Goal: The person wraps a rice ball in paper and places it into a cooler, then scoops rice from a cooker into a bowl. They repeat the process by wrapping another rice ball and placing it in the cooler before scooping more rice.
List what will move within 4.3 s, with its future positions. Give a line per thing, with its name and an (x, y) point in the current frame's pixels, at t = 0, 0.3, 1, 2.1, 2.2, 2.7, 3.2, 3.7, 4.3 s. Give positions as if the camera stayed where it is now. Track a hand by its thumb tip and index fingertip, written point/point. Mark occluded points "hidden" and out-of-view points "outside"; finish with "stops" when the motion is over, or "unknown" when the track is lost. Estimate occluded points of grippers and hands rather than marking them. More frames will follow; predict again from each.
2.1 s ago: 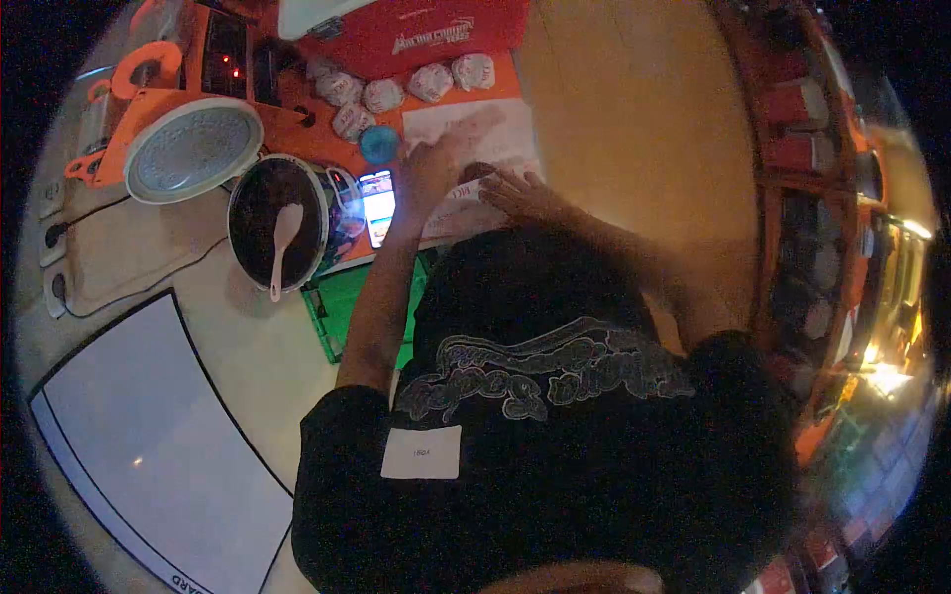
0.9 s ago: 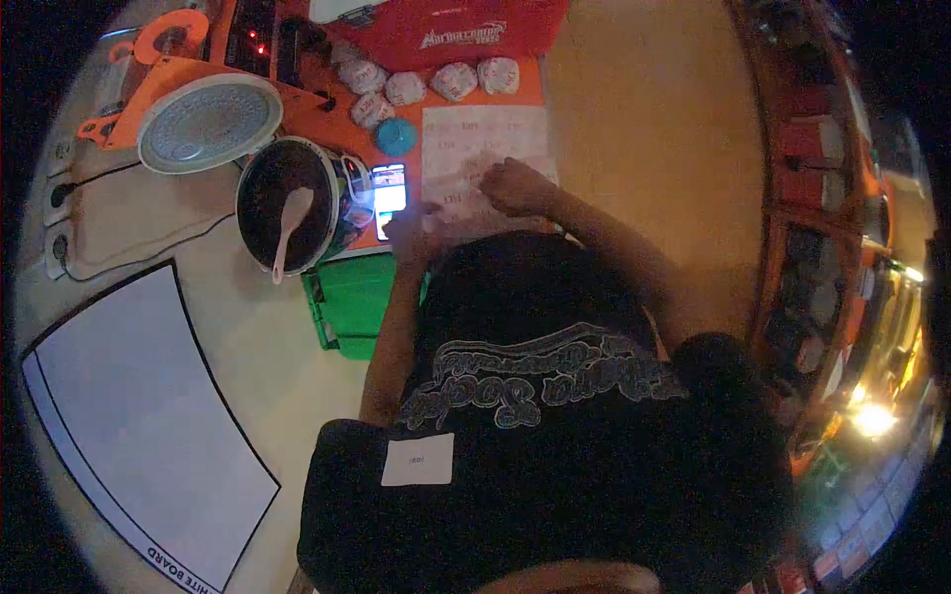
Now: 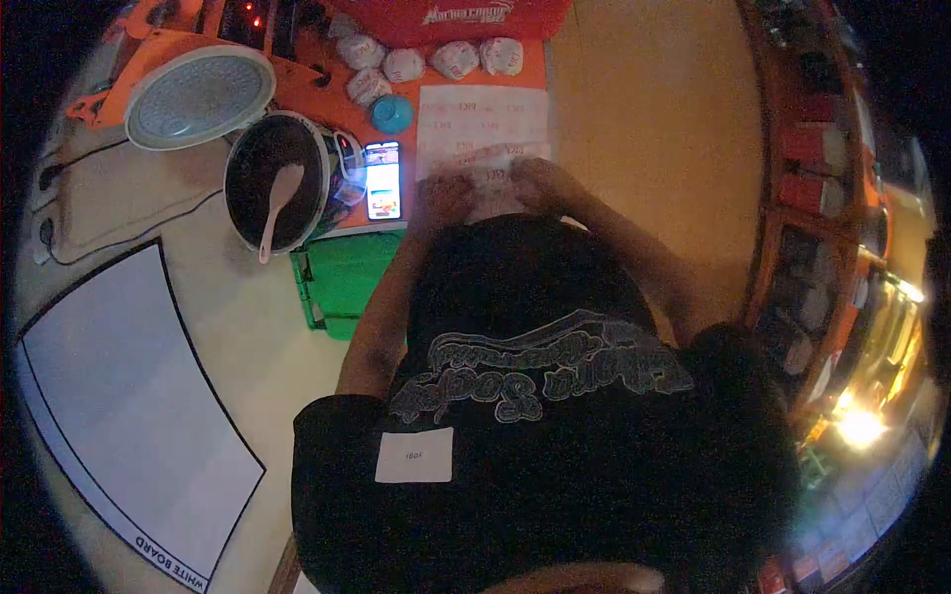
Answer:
rice ball in printed paper wrapper: (492, 178) (489, 173) (490, 169) (481, 174) (475, 173) (473, 163) (455, 145) outside (461, 5)
left hand: (475, 196)/(467, 190) (462, 185)/(463, 185) (471, 168)/(454, 171) (453, 178)/(452, 176) (459, 176)/(460, 169) (457, 179)/(449, 174) (432, 155)/(428, 129) (409, 105)/(402, 101) (422, 120)/(416, 111)
right hand: (518, 189)/(514, 175) (518, 183)/(517, 176) (516, 163)/(518, 156) (496, 162)/(495, 160) (493, 157)/(487, 156) (475, 155)/(472, 136) (451, 137)/(426, 122) outside (449, 2)/(454, 8)

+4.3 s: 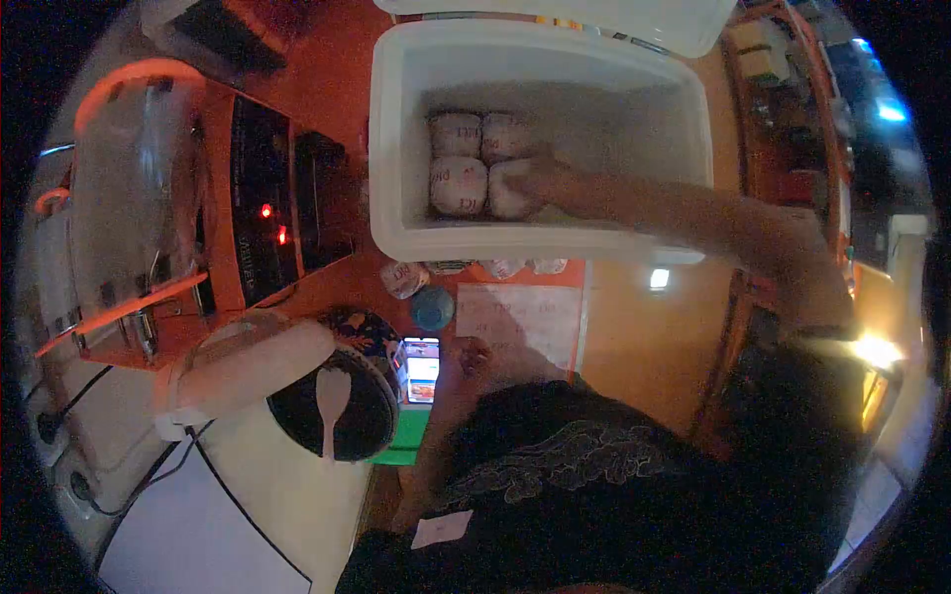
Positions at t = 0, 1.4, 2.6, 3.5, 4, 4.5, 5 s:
pale pink rice paddle: (331, 404) (327, 398) (326, 376) (340, 389) (323, 414) (298, 428) (270, 445)
small blue bowl: (432, 307) hidden (422, 398) (420, 395) (416, 386) (325, 410) (325, 389)
left hand: (484, 358)/(471, 335) (321, 423)/(310, 413) (318, 398)/(316, 378) (352, 410)/(341, 388) (330, 436)/(318, 411) (319, 479)/(302, 461) (280, 479)/(258, 467)
right hand: (505, 188)/(501, 181) (418, 340)/(416, 334) (425, 425)/(400, 390) (423, 419)/(399, 389) (415, 422)/(392, 385) (316, 440)/(303, 412) (318, 412)/(307, 388)

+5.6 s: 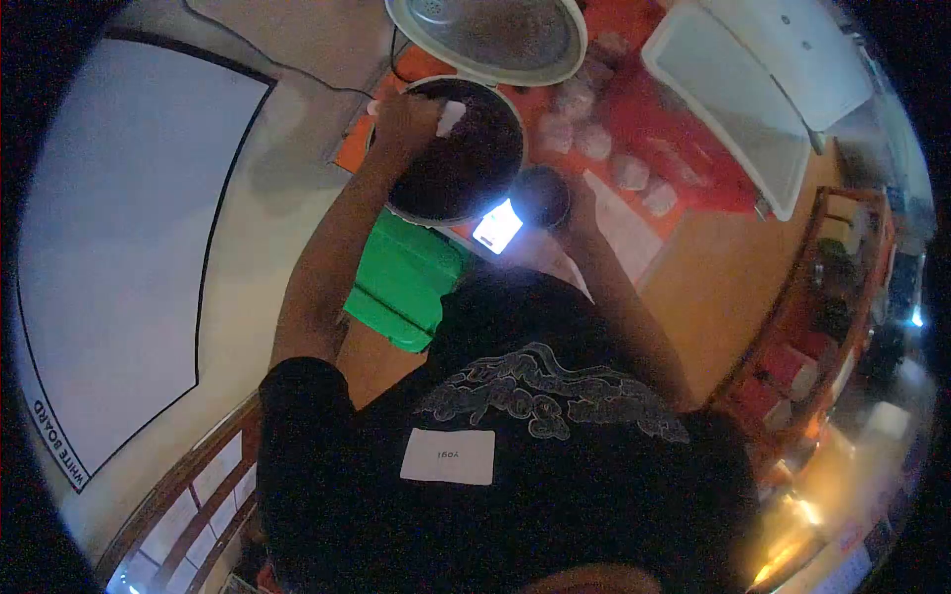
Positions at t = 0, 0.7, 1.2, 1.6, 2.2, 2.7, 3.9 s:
pale pink rice paddle: (446, 116) (464, 152) (414, 115) (419, 128) (422, 145) (450, 149) (399, 140)
small blue bowl: (539, 198) (537, 198) (484, 133) (465, 133) (459, 139) (466, 145) (484, 130)
left hand: (435, 110)/(434, 104) (474, 154)/(470, 147) (414, 122)/(405, 112) (413, 174)/(416, 138) (402, 184)/(411, 161) (421, 192)/(433, 165) (385, 175)/(393, 156)
right hand: (571, 171)/(538, 168) (557, 172)/(532, 172) (500, 121)/(493, 98) (486, 103)/(468, 107) (473, 107)/(448, 112) (484, 108)/(465, 105) (507, 97)/(481, 90)

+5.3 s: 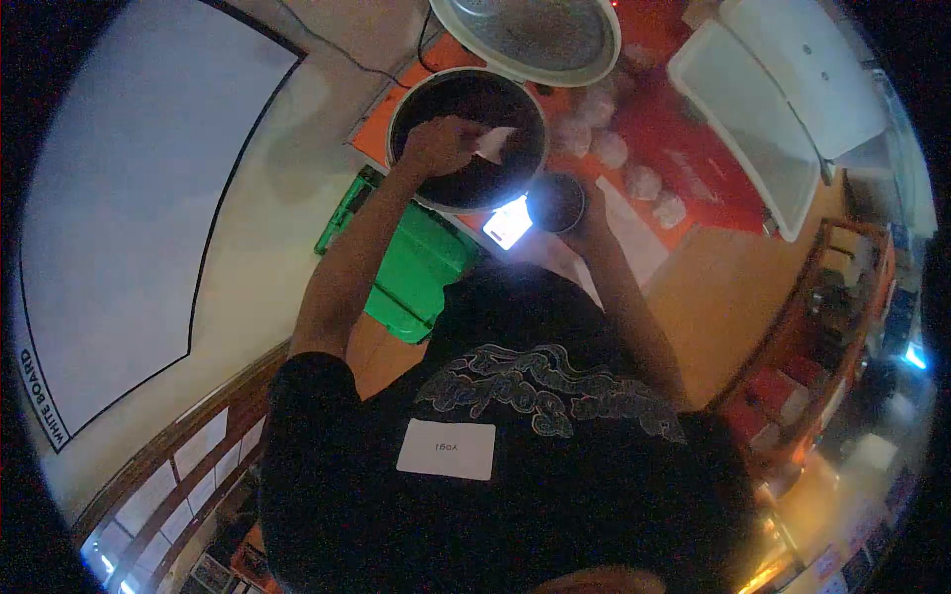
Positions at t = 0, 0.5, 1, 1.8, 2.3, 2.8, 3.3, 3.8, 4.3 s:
pale pink rice paddle: (489, 144) (480, 160) (464, 136) (473, 136) (488, 134) (480, 141) (474, 128) (473, 116) (501, 149)
small blue bowl: (556, 202) (555, 201) (559, 148) (499, 130) (494, 129) (504, 137) (511, 126) (575, 176) (563, 192)
left hand: (477, 141)/(485, 132) (468, 162)/(476, 150) (434, 144)/(448, 127) (444, 168)/(449, 148) (462, 164)/(466, 144) (441, 172)/(454, 149) (446, 165)/(460, 156) (449, 121)/(455, 106) (476, 157)/(488, 140)
right hand: (579, 173)/(547, 172) (574, 171)/(546, 172) (594, 130)/(567, 123) (514, 95)/(490, 95) (517, 93)/(495, 92) (509, 103)/(489, 107) (531, 95)/(511, 91) (604, 148)/(574, 142) (583, 163)/(553, 165)

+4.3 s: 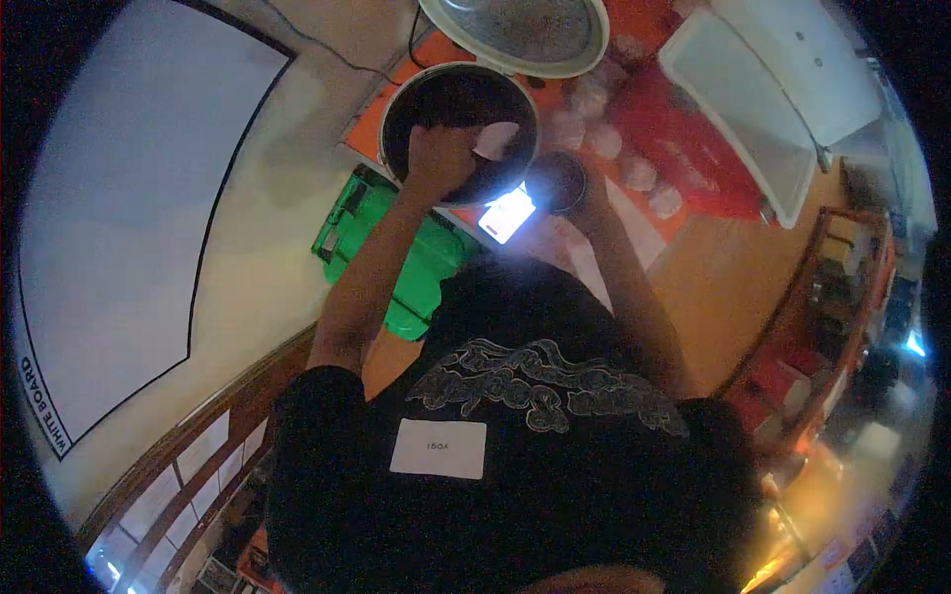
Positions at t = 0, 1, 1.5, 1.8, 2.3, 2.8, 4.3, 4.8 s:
pale pink rice paddle: (492, 141) (455, 122) (461, 142) (465, 135) (459, 134) (490, 137) (433, 124) (428, 130)
small blue bowl: (556, 183) (480, 122) (483, 131) (480, 125) (484, 132) (500, 127) (615, 193) (630, 267)
left hand: (467, 150)/(479, 133) (435, 169)/(438, 141) (429, 189)/(439, 169) (433, 174)/(448, 153) (423, 165)/(433, 146) (458, 177)/(465, 149) (435, 145)/(430, 127) (569, 262)/(583, 243)
right hand: (575, 153)/(545, 156) (508, 83)/(474, 89) (499, 92)/(474, 98) (495, 87)/(473, 94) (501, 96)/(479, 101) (515, 107)/(501, 98) (648, 178)/(605, 161) (624, 262)/(626, 247)

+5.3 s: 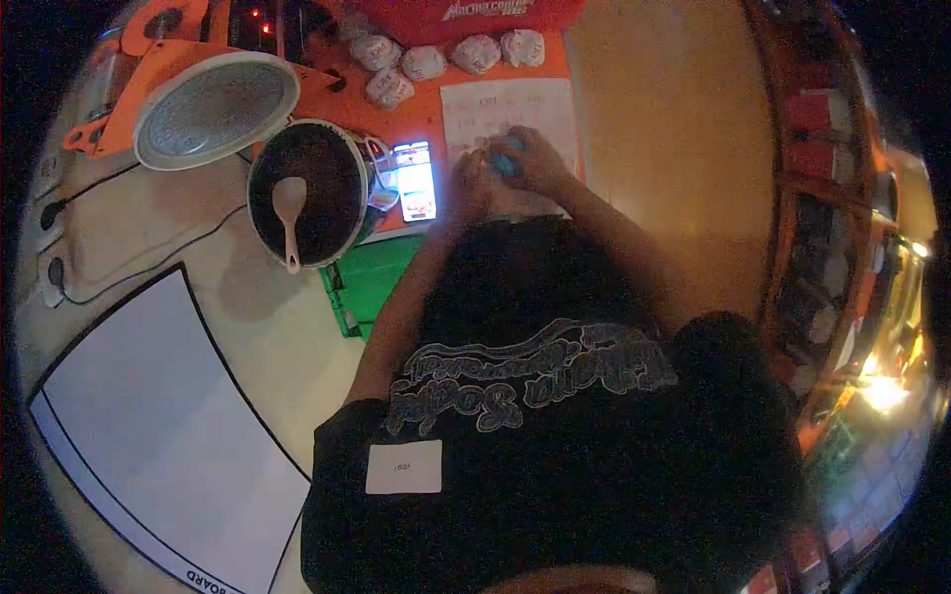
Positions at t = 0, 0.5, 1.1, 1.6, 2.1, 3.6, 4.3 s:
small blue bowl: (507, 156) (513, 158) (521, 152) (424, 99) (391, 92) stops
printed wrapping paper sheet: (508, 143) (508, 143) (508, 143) (508, 143) (516, 166) (507, 170) (508, 164)
left hand: (494, 185)/(485, 157) (507, 182)/(494, 143) (526, 174)/(518, 132) (459, 105)/(399, 93) (502, 189)/(491, 167) (463, 170)/(448, 163) (475, 123)/(469, 109)
right hand: (509, 177)/(494, 145) (525, 180)/(530, 136) (543, 202)/(552, 145) (554, 197)/(554, 170) (561, 182)/(559, 178) (528, 207)/(513, 179) (532, 205)/(513, 175)

